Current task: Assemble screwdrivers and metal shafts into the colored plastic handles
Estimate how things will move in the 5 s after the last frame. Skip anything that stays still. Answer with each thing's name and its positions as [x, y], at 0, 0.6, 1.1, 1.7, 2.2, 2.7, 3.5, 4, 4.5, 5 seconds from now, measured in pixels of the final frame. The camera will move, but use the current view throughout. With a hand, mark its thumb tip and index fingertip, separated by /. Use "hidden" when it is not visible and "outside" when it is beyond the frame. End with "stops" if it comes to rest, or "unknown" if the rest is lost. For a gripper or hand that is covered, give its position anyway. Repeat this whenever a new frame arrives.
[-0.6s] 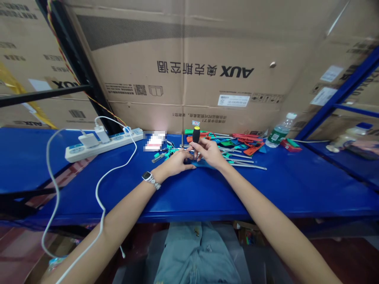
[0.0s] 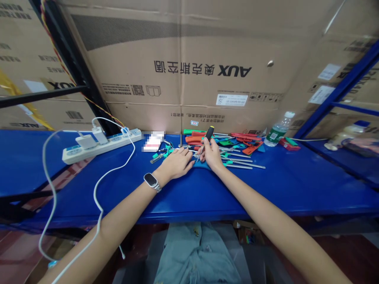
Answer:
black and yellow screwdriver: [208, 137] [207, 138] [206, 139] [202, 138] [205, 137] [204, 136] [203, 141] [200, 142] [200, 142] [196, 143]
left hand: [194, 161]/[190, 161] [190, 162]/[191, 162] [190, 161]/[191, 161] [186, 162]/[190, 162] [189, 163]/[188, 162] [190, 169]/[190, 162] [195, 169]/[195, 164] stops
right hand: [203, 136]/[202, 142] [202, 137]/[203, 143] [200, 142]/[201, 142] [196, 152]/[200, 144] [194, 145]/[200, 145] [197, 141]/[201, 144] [189, 145]/[194, 145] [188, 147]/[192, 146] [188, 147]/[191, 146] [187, 149]/[188, 149]

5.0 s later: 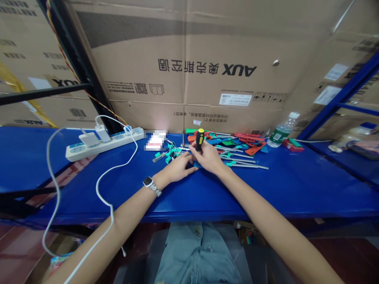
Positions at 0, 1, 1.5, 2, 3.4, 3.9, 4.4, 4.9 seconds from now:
black and yellow screwdriver: [200, 142] [199, 140] [197, 138] [200, 139] [197, 140] [196, 140] [206, 135] [209, 136]
left hand: [198, 169]/[196, 165] [199, 157]/[197, 159] [199, 156]/[196, 159] [198, 156]/[198, 157] [197, 168]/[196, 162] [197, 168]/[197, 162] [197, 165]/[194, 163] [195, 161]/[196, 162]
right hand: [190, 148]/[191, 148] [192, 144]/[196, 144] [193, 146]/[201, 145] [192, 147]/[194, 144] [192, 153]/[194, 157] [192, 153]/[195, 155] [201, 143]/[202, 149] [202, 141]/[204, 147]

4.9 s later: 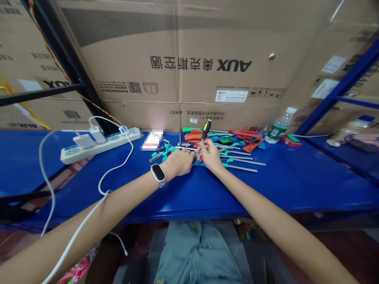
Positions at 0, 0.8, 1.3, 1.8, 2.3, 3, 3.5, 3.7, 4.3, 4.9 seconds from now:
black and yellow screwdriver: [205, 134] [205, 134] [207, 133] [201, 134] [208, 131] [195, 158] stops
blue utility lighter with metal shaft: [212, 164] [213, 165] [212, 166] [212, 166] [215, 166] [189, 138] [193, 144] [197, 142] [200, 160] [200, 165]
left hand: [191, 160]/[192, 161] [191, 159]/[191, 157] [187, 148]/[184, 153] [182, 155]/[183, 156] [202, 167]/[201, 160] [179, 145]/[177, 141] [185, 151]/[182, 146] [188, 151]/[183, 146] [185, 144]/[181, 151] [189, 141]/[188, 150]
right hand: [197, 140]/[200, 146] [198, 142]/[201, 145] [199, 141]/[202, 144] [197, 142]/[201, 145] [204, 139]/[209, 142] [206, 161]/[205, 164] [205, 161]/[205, 160] [198, 142]/[199, 146] [186, 147]/[189, 154] [185, 152]/[186, 160]

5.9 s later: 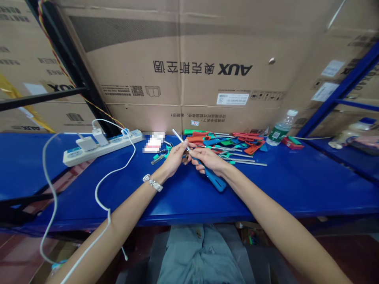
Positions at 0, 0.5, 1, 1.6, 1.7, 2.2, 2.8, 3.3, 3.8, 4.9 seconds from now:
blue utility lighter with metal shaft: [204, 166] [205, 165] [205, 168] [204, 170] [204, 170] [203, 169] [209, 161] [204, 150] [200, 150] [197, 147]
left hand: [191, 139]/[195, 147] [195, 147]/[194, 152] [186, 133]/[189, 141] [184, 121]/[189, 128] [185, 125]/[190, 129] [178, 117]/[183, 128] [192, 147]/[192, 145] [205, 162]/[202, 148] [203, 159]/[201, 152] [194, 146]/[195, 161]
right hand: [186, 151]/[190, 159] [191, 147]/[192, 158] [189, 153]/[186, 158] [191, 149]/[192, 157] [191, 150]/[192, 158] [190, 150]/[191, 159] [202, 141]/[200, 148] [205, 137]/[206, 143] [200, 139]/[201, 149] [195, 150]/[195, 145]

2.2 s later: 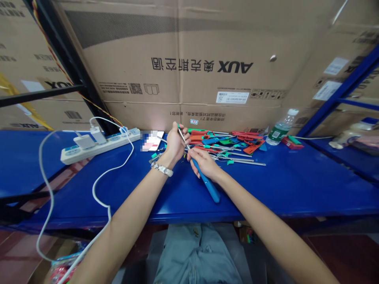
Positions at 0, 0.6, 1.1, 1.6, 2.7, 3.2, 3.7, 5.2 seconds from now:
blue utility lighter with metal shaft: [200, 169] [207, 160] [202, 150] [198, 149] [195, 146] [195, 147] [196, 146] [184, 151]
left hand: [176, 115]/[181, 127] [190, 146]/[190, 144] [202, 161]/[201, 147] [201, 159]/[199, 151] [191, 145]/[192, 160] [191, 144]/[192, 160] [196, 153]/[195, 151] [184, 136]/[189, 147]
right hand: [187, 149]/[189, 158] [200, 140]/[198, 147] [203, 136]/[204, 142] [198, 139]/[199, 148] [193, 149]/[192, 144] [194, 150]/[193, 144] [196, 149]/[196, 144] [202, 147]/[201, 145]

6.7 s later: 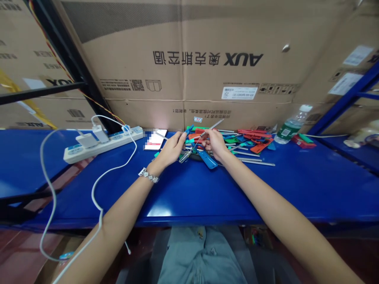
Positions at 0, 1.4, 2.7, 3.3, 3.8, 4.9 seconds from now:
black and yellow screwdriver: [198, 158] [198, 158] [198, 158] [198, 158] [198, 158] [220, 143]
blue plastic handle shell half: [207, 159] hidden hidden [245, 136] [251, 131] hidden
blue utility lighter with metal shaft: hidden hidden hidden hidden [224, 130] [209, 170]
left hand: [187, 134]/[186, 143] [192, 143]/[189, 143] [231, 125]/[230, 129] [218, 141]/[214, 139] [218, 134]/[215, 134] [189, 180]/[189, 173]
right hand: [203, 130]/[204, 133] [200, 158]/[210, 157] unknown

